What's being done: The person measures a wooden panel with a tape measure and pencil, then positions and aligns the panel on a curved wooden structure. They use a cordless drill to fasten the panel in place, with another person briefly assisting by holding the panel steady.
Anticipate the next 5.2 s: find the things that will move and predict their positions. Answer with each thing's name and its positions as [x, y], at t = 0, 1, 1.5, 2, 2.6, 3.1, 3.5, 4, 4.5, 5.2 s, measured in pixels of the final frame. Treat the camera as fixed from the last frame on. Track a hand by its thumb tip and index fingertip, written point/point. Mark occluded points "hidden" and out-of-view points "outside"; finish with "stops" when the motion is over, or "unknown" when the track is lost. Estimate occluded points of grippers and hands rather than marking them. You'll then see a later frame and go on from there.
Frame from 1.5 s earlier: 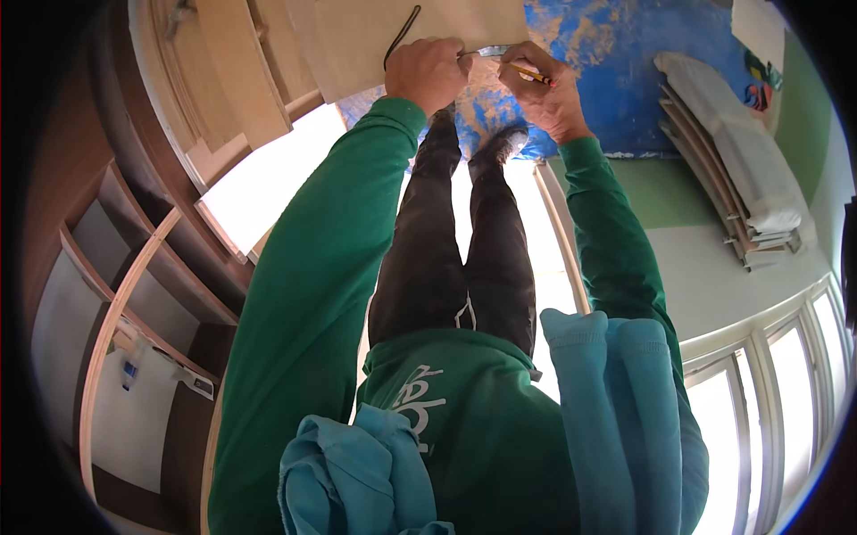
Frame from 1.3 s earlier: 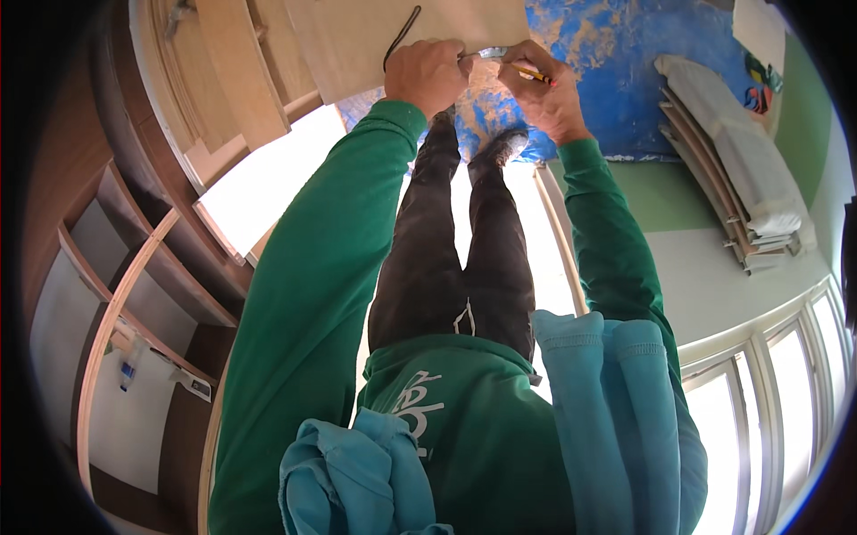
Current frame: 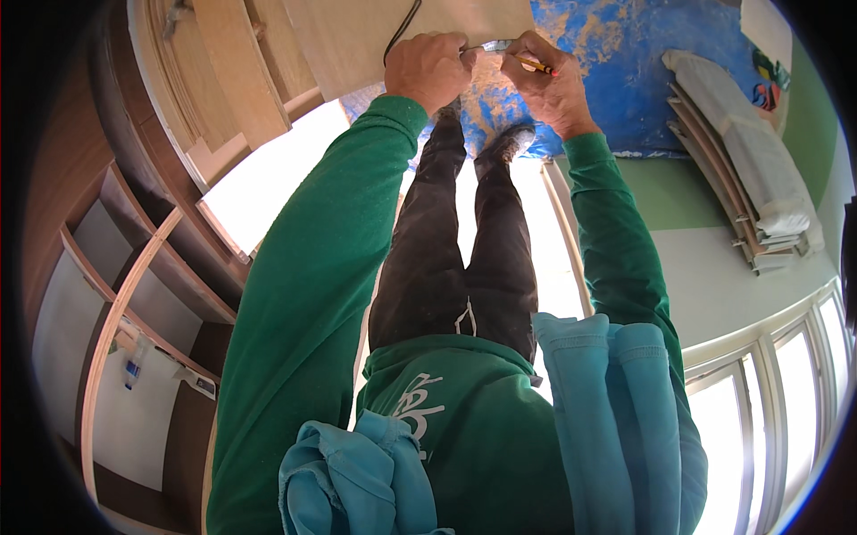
black and yellow tape measure: [450, 60] [416, 103] [344, 313] [341, 399] [344, 431] [332, 429] [318, 430] [306, 433] [305, 423] [578, 204]
yellow pencil: [534, 66] [643, 279] [713, 435] [694, 497] [671, 506] [651, 514] [636, 518] [629, 520] [673, 503] [644, 242]
left hand: [475, 55]/[457, 53] [505, 77]/[480, 80] [570, 272]/[592, 217] [567, 408]/[628, 297] [559, 478]/[610, 381] [514, 471]/[576, 389] [480, 474]/[550, 395] [459, 472]/[542, 392] [480, 439]/[532, 373] [709, 116]/[700, 110]
right hand: [506, 61]/[512, 57] [621, 248]/[627, 238] [679, 401]/[709, 428] [657, 483]/[673, 510] [624, 495]/[638, 519] [600, 500]/[609, 527] [581, 501]/[591, 533] [571, 506]/[578, 534] [645, 493]/[661, 523] [650, 272]/[614, 160]

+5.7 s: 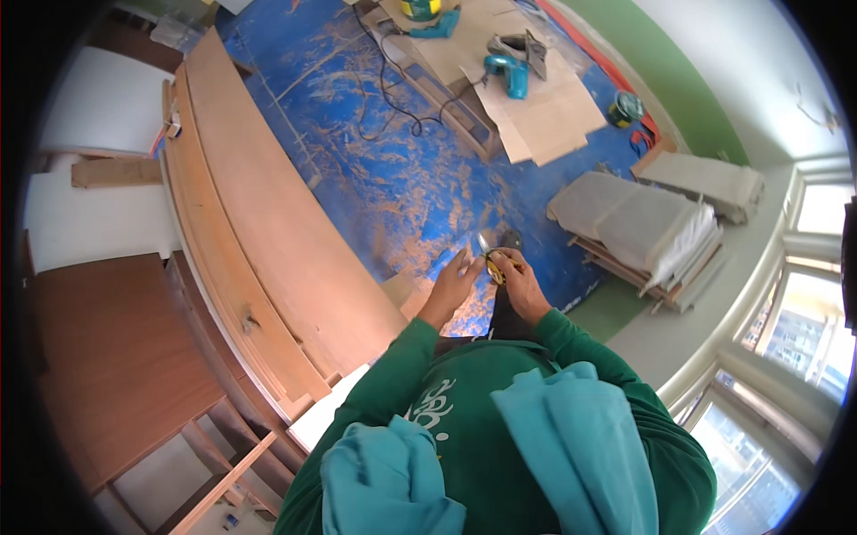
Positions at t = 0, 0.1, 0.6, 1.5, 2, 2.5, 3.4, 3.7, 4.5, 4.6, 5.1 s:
black and yellow tape measure: [497, 267] [508, 237] [374, 184] [273, 73] [241, 48] [216, 17] [169, 123] stops
yellow pencil: [503, 260] [517, 235] [418, 140] [283, 38] [239, 27] [205, 66] [166, 123] stops
long narrow plywood strip: [214, 221] [214, 221] [214, 221] [214, 221] [214, 221] [214, 221] [214, 221] [214, 221] [232, 145] [232, 145] [225, 133]
left hand: [476, 264]/[472, 261] [461, 266]/[459, 262] [369, 239]/[389, 229] [272, 77]/[282, 74] [240, 52]/[249, 54] [214, 22]/[223, 24] outside [281, 39]/[286, 39] [221, 164]/[202, 180] [221, 167]/[203, 182] [204, 178]/[205, 183]
right hand: [496, 259]/[493, 253] [499, 235]/[500, 229] [380, 201]/[374, 179] [283, 44]/[285, 44] [244, 32]/[245, 33] [223, 18]/[228, 15] [175, 117]/[172, 123] [179, 118]/[181, 122] [189, 96]/[184, 103] [188, 97]/[183, 105] [185, 84]/[184, 90]

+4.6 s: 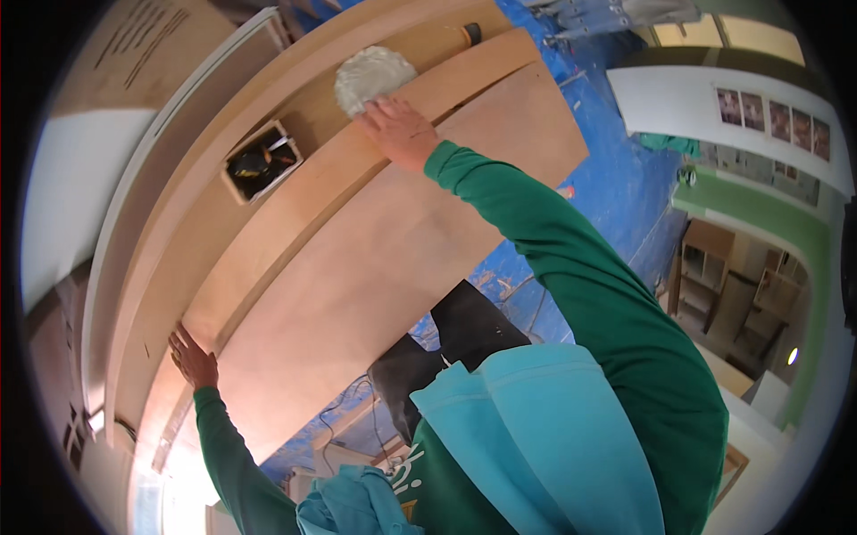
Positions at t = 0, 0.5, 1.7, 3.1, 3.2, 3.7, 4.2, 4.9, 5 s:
long narrow plywood strip: [268, 235] [324, 237] [279, 422] [276, 516] [265, 520] [215, 519] [178, 507] stops
small dark nails: [146, 350] [146, 350] [146, 350] [146, 350] [146, 350] [146, 350] [146, 350] [156, 313] [152, 350]
left hand: [208, 356]/[175, 323] [182, 370]/[177, 350] [322, 378]/[296, 369] [401, 439]/[403, 431] [381, 454]/[382, 447] [362, 492]/[367, 486] [295, 506]/[301, 501] [304, 521]/[308, 517] [289, 517]/[295, 514]
right hand: [381, 133]/[363, 113] [413, 152]/[397, 140] [473, 199]/[445, 161] [250, 406]/[221, 389] [237, 415]/[209, 398] [186, 425]/[176, 412] [170, 423]/[165, 418] [160, 301]/[171, 293] [157, 337]/[161, 327]

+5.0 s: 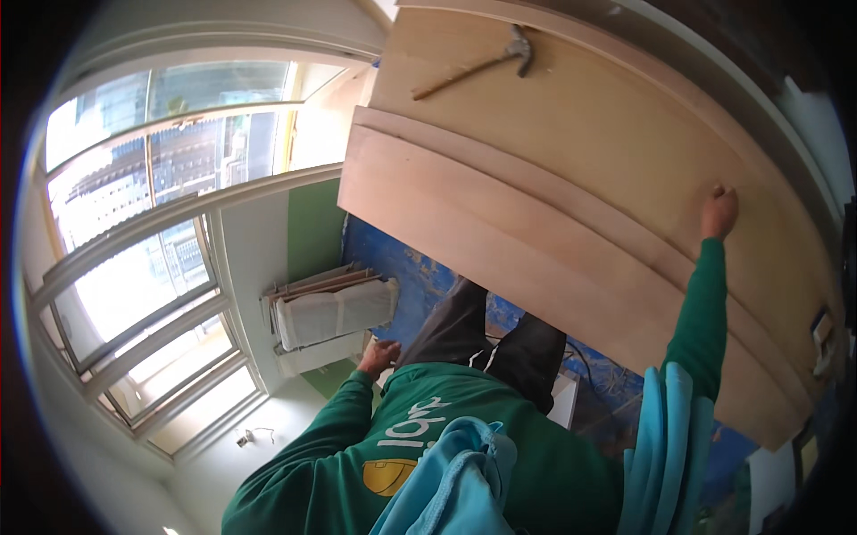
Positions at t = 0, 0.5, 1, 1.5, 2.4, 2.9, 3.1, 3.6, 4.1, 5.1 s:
long narrow plywood strip: [583, 261] [583, 261] [618, 263] [608, 237] [620, 249] [619, 238] [614, 232] [614, 230] [599, 228] [612, 185]
small dark nails: [723, 190] [541, 123] stops
left hand: [396, 343]/[398, 345] [349, 217]/[352, 212] [347, 161]/[363, 159] [348, 163]/[357, 153] [354, 164]/[367, 160] [349, 158]/[361, 155] [348, 157]/[359, 153] [350, 163]/[360, 157] [358, 198]/[360, 176] [357, 196]/[359, 175]
right hand: [716, 184]/[721, 190] [542, 138]/[559, 121] [509, 217]/[523, 174] [501, 233]/[512, 187] [517, 256]/[534, 219] [496, 248]/[508, 209] [493, 245]/[505, 210] [502, 243]/[517, 213] [402, 202]/[396, 162] [399, 199]/[394, 161]

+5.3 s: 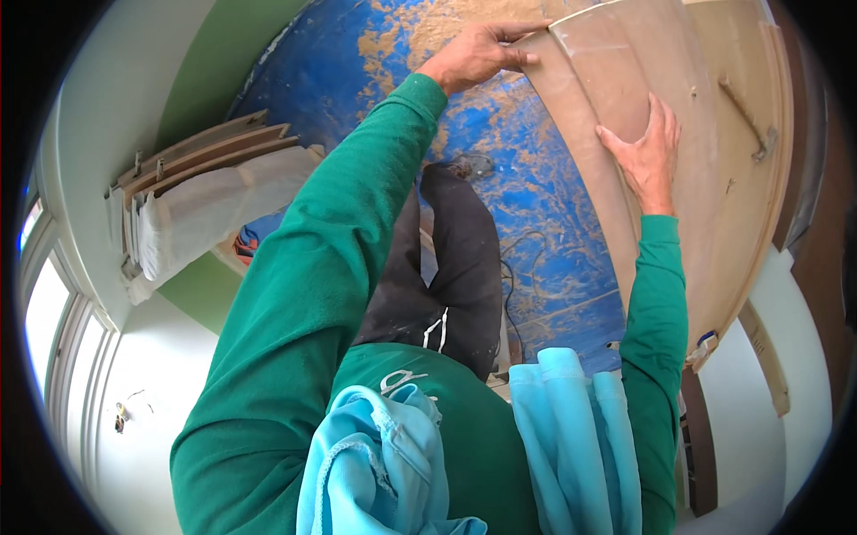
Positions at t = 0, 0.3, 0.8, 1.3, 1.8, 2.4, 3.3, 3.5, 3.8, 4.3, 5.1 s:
long narrow plywood strip: [656, 181] [653, 183] [673, 256] [661, 301] [666, 349] [666, 277] [665, 231] [652, 223] [663, 223] stops
left hand: [545, 60]/[549, 29] [575, 12]/[556, 16] [593, 38]/[587, 31] [638, 28]/[592, 35] [666, 36]/[629, 47] [610, 105]/[587, 79] [465, 28]/[463, 31] [532, 8]/[531, 8] [531, 25]/[540, 29] [515, 48]/[535, 32] [509, 45]/[538, 27]
right hand: [605, 127]/[652, 95] [602, 127]/[651, 94] [600, 143]/[657, 108] [643, 257]/[694, 244] [681, 357]/[691, 367] [612, 230]/[671, 196] [631, 183]/[680, 155] [612, 158]/[655, 125] [612, 161]/[649, 123] stops

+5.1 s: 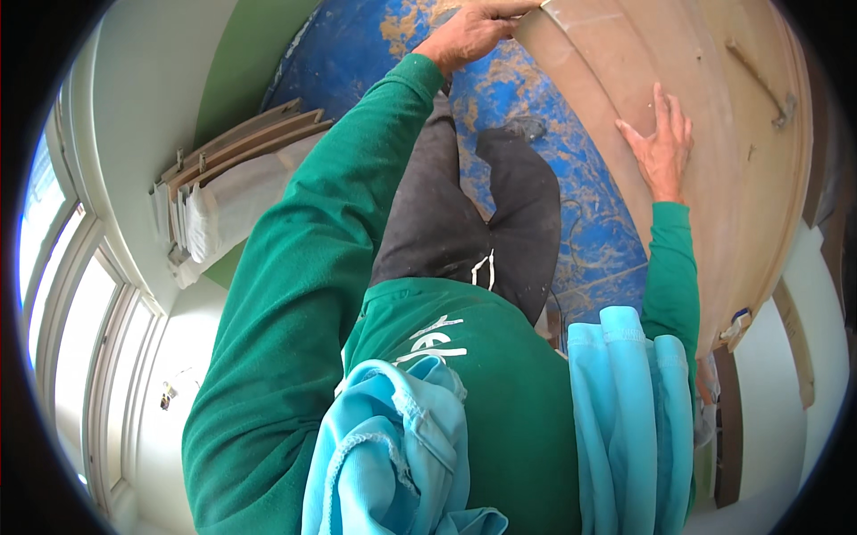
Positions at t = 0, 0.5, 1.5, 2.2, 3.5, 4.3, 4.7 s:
long narrow plywood strip: [674, 181] [669, 177] [681, 240] [678, 230] [672, 219] [663, 189] [653, 141]
left hand: [510, 25]/[537, 4] outside outside outside [570, 16]/outside outside/[537, 1] [540, 43]/[546, 7]
right hand: [625, 121]/[657, 84] [618, 118]/[651, 82] [608, 71]/[621, 53] [602, 53]/[611, 38] [619, 106]/[637, 81] [615, 116]/[657, 85] [592, 69]/[636, 33]

